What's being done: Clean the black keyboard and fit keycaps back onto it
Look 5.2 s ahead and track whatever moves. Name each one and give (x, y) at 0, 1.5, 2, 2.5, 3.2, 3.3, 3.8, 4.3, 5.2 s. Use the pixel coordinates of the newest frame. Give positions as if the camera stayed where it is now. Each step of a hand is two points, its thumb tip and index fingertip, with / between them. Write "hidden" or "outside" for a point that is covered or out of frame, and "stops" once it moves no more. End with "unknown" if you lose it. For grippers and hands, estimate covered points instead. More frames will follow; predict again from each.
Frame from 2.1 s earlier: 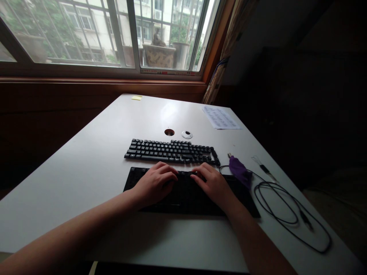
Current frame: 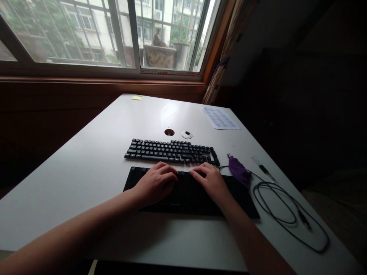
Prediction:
left hand: (172, 182)/(177, 183) (172, 182)/(177, 183) (172, 182)/(177, 183) (172, 183)/(177, 183) (172, 182)/(177, 183) (172, 182)/(177, 183) (171, 180)/(177, 181) (167, 143)/(169, 144) (170, 143)/(173, 142)
right hand: (192, 172)/(191, 173) (196, 177)/(193, 179) (194, 180)/(188, 176) (194, 180)/(188, 173) (195, 178)/(189, 174) stops

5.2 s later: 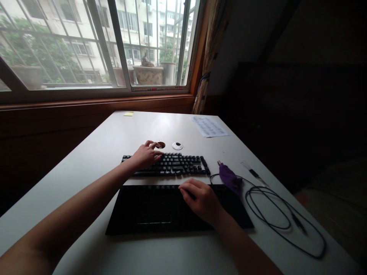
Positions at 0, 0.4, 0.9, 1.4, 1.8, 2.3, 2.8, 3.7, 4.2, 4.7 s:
black keycap: hidden hidden hidden hidden hidden (160, 153) (168, 156) (186, 185) stops
left hand: (161, 156)/(164, 155) (161, 156)/(163, 154) (158, 152)/(161, 151) (162, 152)/(162, 151) (162, 152)/(161, 152) (162, 153)/(162, 153) (169, 157)/(166, 156) (186, 188)/(184, 185) (185, 189)/(183, 186) (184, 191)/(183, 185)
right hand: (183, 190)/(180, 191) (183, 191)/(179, 192) (183, 191)/(180, 192) (184, 191)/(180, 192) (184, 190)/(180, 191) (184, 190)/(181, 192) (198, 177)/(195, 179) (203, 174)/(199, 176) (201, 175)/(198, 177) (193, 179)/(191, 182)

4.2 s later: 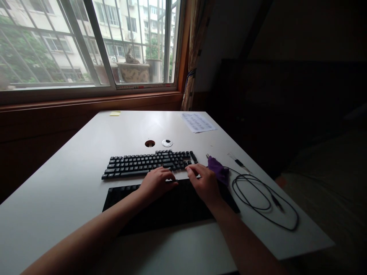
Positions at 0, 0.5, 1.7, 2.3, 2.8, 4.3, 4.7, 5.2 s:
left hand: (176, 184)/(173, 182) (174, 186)/(173, 180) (170, 186)/(169, 183) (170, 186)/(169, 183) (170, 186)/(169, 183) (170, 186)/(169, 183) (166, 173)/(166, 175) (154, 154)/(156, 152)
right hand: (189, 169)/(187, 172) (182, 174)/(181, 176) (179, 178)/(178, 178) stops

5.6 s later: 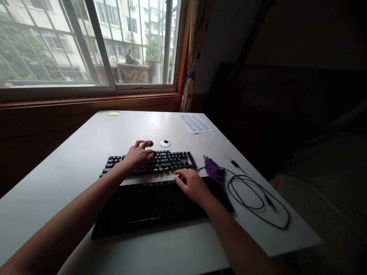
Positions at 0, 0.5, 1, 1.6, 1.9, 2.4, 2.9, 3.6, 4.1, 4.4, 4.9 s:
black keycap: hidden hidden hidden hidden hidden (155, 152) (174, 175) (176, 180) stops
right hand: (177, 178)/(175, 176) (176, 179)/(175, 177) (176, 178)/(175, 176) (176, 178)/(175, 177) (176, 178)/(175, 177) (178, 177)/(175, 176) (188, 166)/(184, 165) (190, 165)/(185, 164) (189, 166)/(185, 165) (182, 173)/(181, 175) (179, 178)/(179, 181)

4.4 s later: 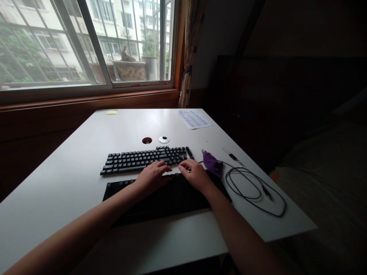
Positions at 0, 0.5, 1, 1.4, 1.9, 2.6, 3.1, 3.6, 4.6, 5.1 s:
left hand: (169, 179)/(171, 173) (163, 181)/(164, 178) (163, 181)/(163, 178) (163, 180)/(164, 178) (163, 180)/(163, 178) (163, 181)/(163, 178) (162, 181)/(163, 178) (162, 180)/(163, 178) (161, 180)/(165, 176) (164, 177)/(167, 172)
right hand: (181, 167)/(179, 169) (178, 172)/(178, 175) stops

